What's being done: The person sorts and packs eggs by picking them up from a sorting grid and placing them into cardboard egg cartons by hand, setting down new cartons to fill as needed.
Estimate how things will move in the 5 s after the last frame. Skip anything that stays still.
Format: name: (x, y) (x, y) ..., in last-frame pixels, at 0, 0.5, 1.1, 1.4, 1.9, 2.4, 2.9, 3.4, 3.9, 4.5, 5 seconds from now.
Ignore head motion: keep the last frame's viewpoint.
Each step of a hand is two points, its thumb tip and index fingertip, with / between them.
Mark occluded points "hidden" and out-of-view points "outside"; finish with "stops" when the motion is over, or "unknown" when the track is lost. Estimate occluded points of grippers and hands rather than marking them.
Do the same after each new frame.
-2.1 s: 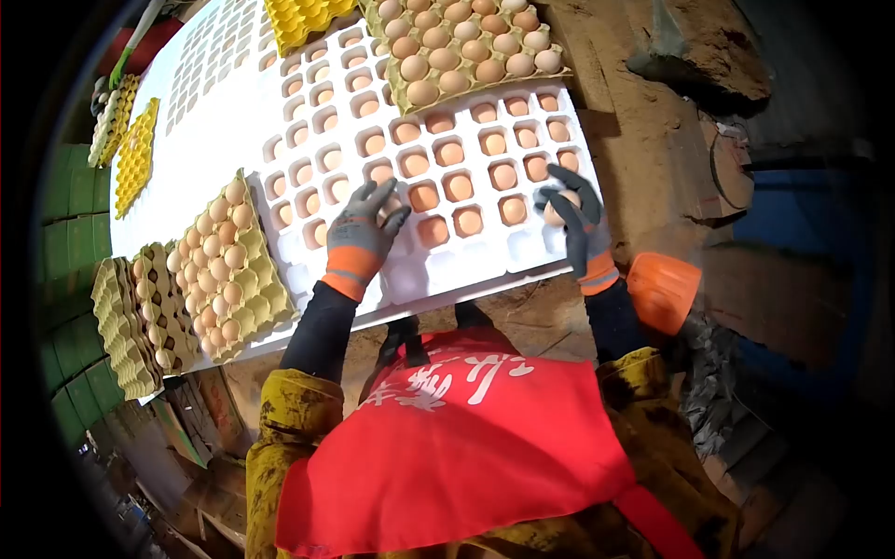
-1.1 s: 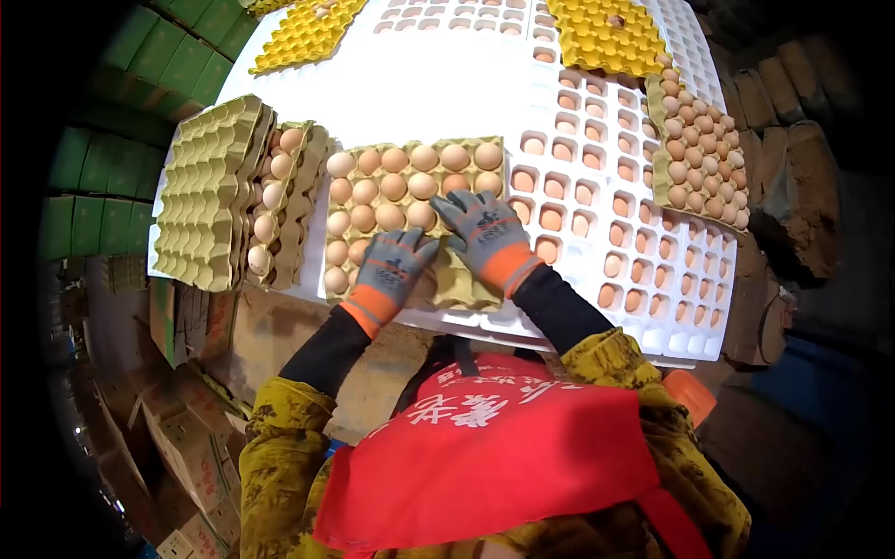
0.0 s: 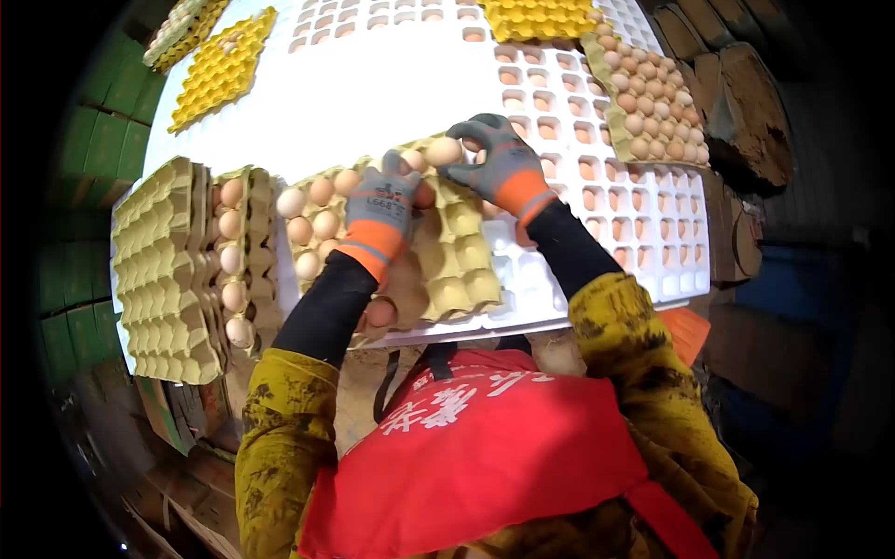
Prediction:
handful of eggs: (415, 182) (603, 290) (621, 291) (581, 290) hidden hidden hidden hidden hidden hidden hidden
handful of eggs: (454, 154) (682, 305) (707, 293) (700, 282) (712, 282) hidden hidden hidden hidden hidden hidden
handful of eggs: hidden hidden hidden hidden hidden (354, 323) (294, 339) (301, 294) (321, 252) (534, 268) hidden
handful of eggs: hidden hidden hidden hidden hidden (376, 281) (364, 284) (379, 238) (393, 181) (564, 229) (596, 278)
left hand: (412, 209)/(410, 178) (603, 313)/(610, 282) (618, 305)/(627, 275) (586, 300)/(579, 267) (652, 313)/(671, 278) (355, 344)/(355, 313) (285, 331)/(290, 308) (293, 290)/(301, 262) (326, 267)/(321, 239) (537, 287)/(539, 254) (546, 310)/(551, 283)
right hand: (452, 165)/(457, 133) (669, 314)/(682, 295) (715, 279)/(712, 261) (692, 278)/(702, 257) (707, 285)/(718, 270) (472, 328)/(458, 302) (367, 314)/(356, 281) (349, 265)/(351, 224) (387, 213)/(379, 182) (569, 241)/(577, 216) (605, 275)/(587, 254)

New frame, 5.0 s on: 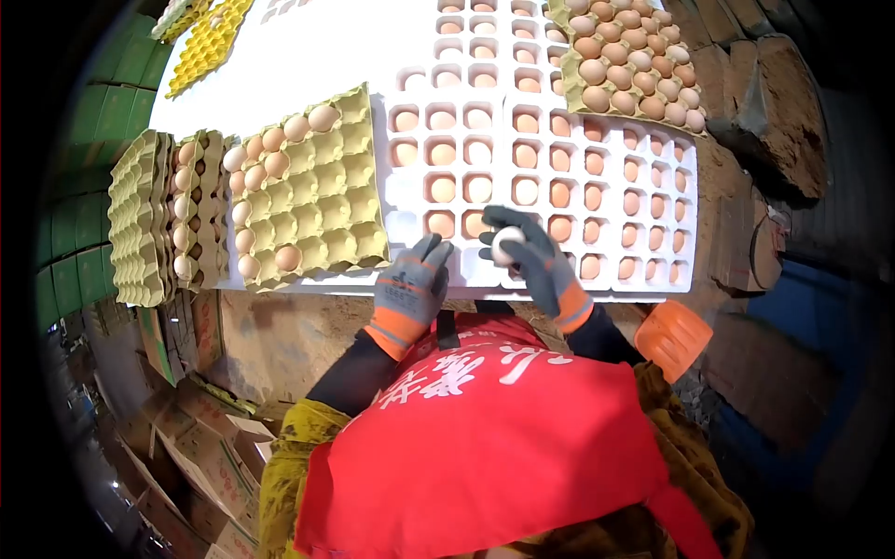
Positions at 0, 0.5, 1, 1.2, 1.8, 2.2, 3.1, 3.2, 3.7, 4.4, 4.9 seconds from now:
handful of eggs: hidden hidden (268, 167) (255, 163) (202, 178) (246, 178) (323, 69) (313, 66) (251, 68) hidden hidden
handful of eggs: hidden (319, 117) (313, 120) (329, 103) (290, 109) (262, 145) (426, 63) (447, 45) hidden hidden hidden
handful of eggs: hidden hidden hidden hidden hidden hidden hidden hidden hidden (239, 265) (203, 282)
handful of eggs: hidden hidden hidden hidden hidden hidden hidden hidden hidden (222, 147) (251, 165)
left hand: (442, 275)/(448, 245) (419, 197)/(422, 172) (268, 185)/(272, 154) (251, 168)/(248, 149) (185, 183)/(201, 153) (246, 195)/(242, 170) (317, 69)/(321, 55) (310, 66)/(315, 51) (224, 82)/(225, 65) (247, 281)/(230, 259) (196, 273)/(207, 263)
right hand: (506, 242)/(493, 215) (483, 275)/(470, 248) (309, 134)/(291, 107) (306, 110)/(308, 91) (256, 127)/(261, 94) (248, 155)/(256, 133) (407, 36)/(403, 34) (438, 10)/(429, 6) (367, 28)/(365, 9) (227, 156)/(219, 132) (255, 176)/(249, 147)

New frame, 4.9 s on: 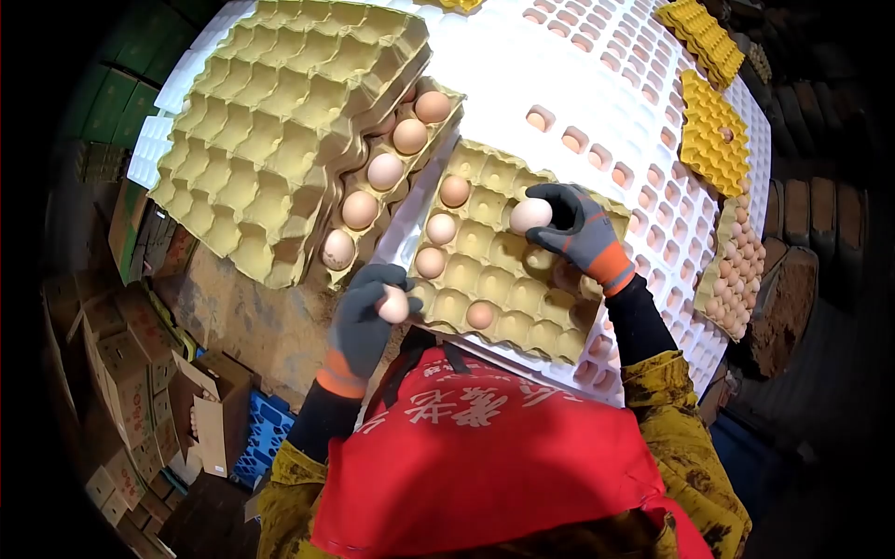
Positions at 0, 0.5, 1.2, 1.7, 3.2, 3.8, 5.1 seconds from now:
handful of eggs: (393, 303) (421, 274) (540, 191) hidden hidden hidden hidden
handful of eggs: (530, 215) (450, 193) (630, 188) (664, 139) hidden hidden hidden
brown egg: (480, 314) (480, 314) (480, 314) (480, 314) (537, 339) (628, 433) (659, 368)
pale egg: (442, 228) (442, 228) (442, 228) (442, 228) (531, 383) (520, 400) hidden
left hand: (391, 288)/(405, 279) (427, 287)/(428, 251) (552, 195)/(544, 169) (606, 121)/(613, 108) (541, 364)/(555, 332) (631, 448)/(646, 438) (662, 381)/(671, 362)
right hand: (533, 235)/(534, 192) (451, 201)/(449, 167) (621, 184)/(625, 172) (656, 135)/(664, 118) (597, 433)/(593, 409) (610, 469)/(613, 456) (614, 387)/(617, 382)

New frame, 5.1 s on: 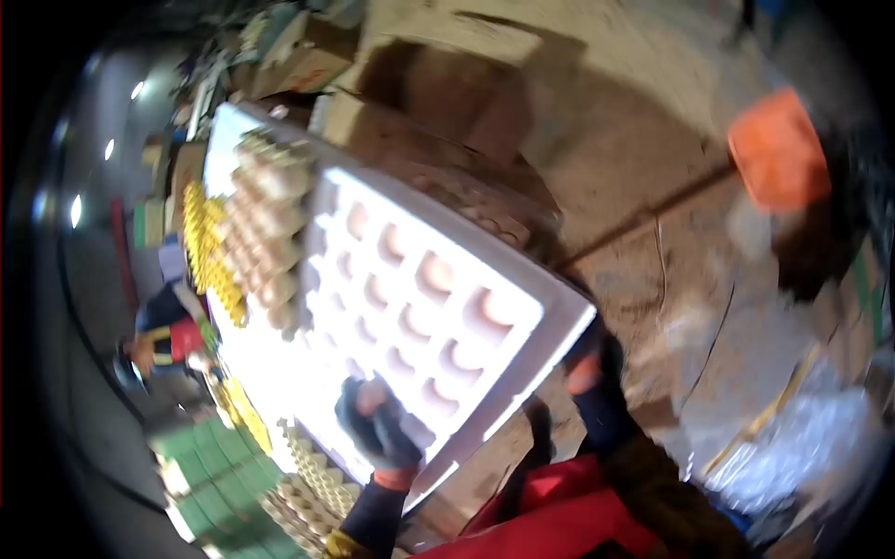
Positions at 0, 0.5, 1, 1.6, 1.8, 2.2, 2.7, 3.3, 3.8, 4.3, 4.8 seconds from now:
olive cardboard egg tray: (324, 475) (324, 475) (321, 475) (348, 463) (320, 471) (264, 549) (305, 531) (296, 530) stops
olive cardboard egg tray: (263, 231) (263, 231) (263, 231) (263, 231) (263, 231) (263, 231) (263, 231) (263, 231) (274, 219) (297, 301) (317, 418)
brown egg: (371, 398) (361, 430) (217, 289) (224, 279) (224, 279) (224, 279) (224, 279) (224, 279) (224, 279) (224, 279) hidden
left hand: (375, 409)/(351, 385) (345, 465)/(294, 445) (302, 512)/(282, 505) (344, 508)/(333, 500) (314, 526)/(302, 517) outside outside/(331, 557) (284, 506)/(271, 492) (252, 286)/(268, 286) (264, 401)/(265, 384) (326, 487)/(315, 471)
right hand: (568, 300)/(566, 285) (346, 476)/(318, 435) (209, 322)/(198, 304) (326, 478)/(315, 454) (317, 480)/(307, 454) (224, 524)/(216, 511) (267, 504)/(267, 497) (264, 416)/(254, 393) (263, 149)/(280, 129) (318, 194)/(324, 201) (302, 432)/(284, 405)

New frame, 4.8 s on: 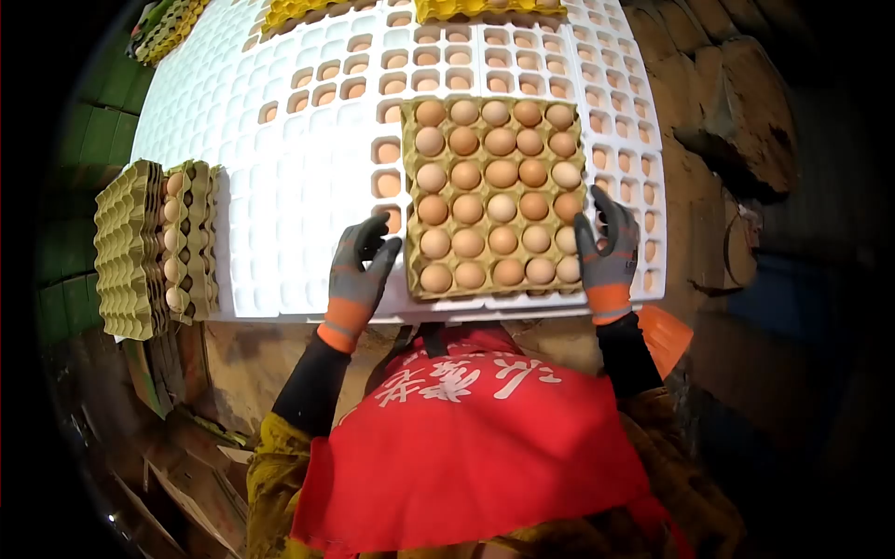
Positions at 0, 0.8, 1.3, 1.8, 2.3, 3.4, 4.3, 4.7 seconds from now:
handful of eggs: hidden (438, 248) (414, 203) (255, 274) (271, 289) hidden hidden hidden
handful of eggs: hidden (527, 246) (529, 220) (421, 241) (330, 307) hidden hidden hidden
handful of eggs: hidden hidden hidden hidden hidden (429, 172) (424, 107) (251, 197)
handful of eggs: hidden hidden hidden hidden hidden (486, 167) (461, 108) (370, 210)
left hand: (399, 248)/(392, 218) (428, 268)/(431, 235) (422, 218)/(420, 186) (278, 289)/(259, 262) (281, 309)/(276, 284) (426, 194)/(438, 166) (420, 119)/(423, 92) (267, 213)/(255, 183)
right hand: (572, 224)/(583, 198) (519, 256)/(514, 233) (504, 236)/(501, 199) (410, 259)/(411, 224) (321, 312)/(317, 287) (488, 172)/(490, 148) (467, 116)/(462, 93) (361, 226)/(363, 185)

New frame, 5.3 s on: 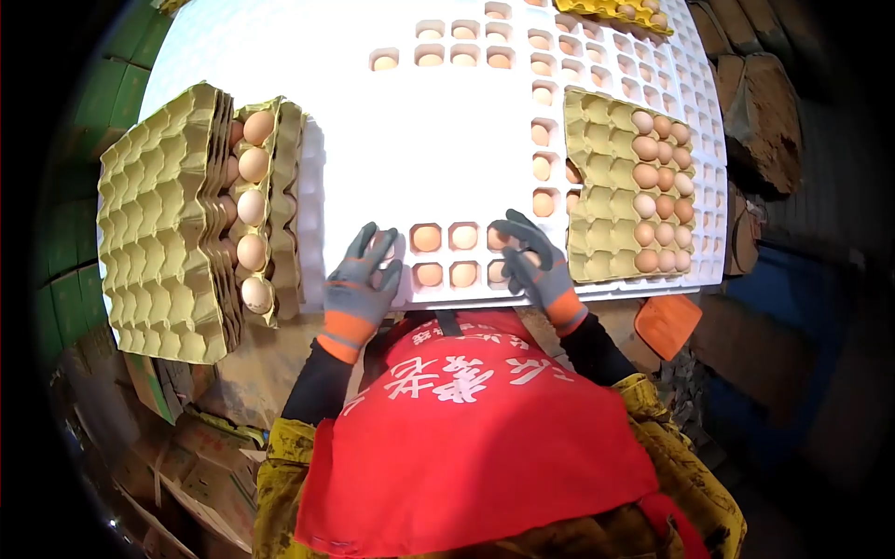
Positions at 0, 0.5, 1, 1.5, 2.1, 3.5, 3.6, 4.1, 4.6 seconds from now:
handful of eggs: hidden hidden (664, 261) (661, 237) (629, 194) hidden hidden hidden hidden
handful of eggs: hidden hidden (692, 264) (694, 238) (699, 200) hidden hidden hidden hidden
pale egg: hidden hidden hidden hidden hidden (693, 233) (693, 233) (709, 241) (680, 220)
pale egg: hidden hidden hidden hidden hidden (691, 257) (691, 257) (685, 261) (713, 230)
left hand: (392, 264)/(385, 226) (402, 236)/(403, 206) (660, 271)/(671, 251) (660, 238)/(657, 218) (630, 220)/(627, 183) (472, 158)/(480, 119) (516, 163)/(536, 131) (697, 249)/(712, 229) (695, 220)/(692, 204)
right hand: (509, 253)/(507, 224) (639, 266)/(646, 233) (696, 273)/(697, 250) (697, 241)/(693, 226) (686, 211)/(689, 187) (595, 218)/(600, 187) (634, 230)/(639, 200) (692, 270)/(690, 253) (711, 229)/(712, 212)

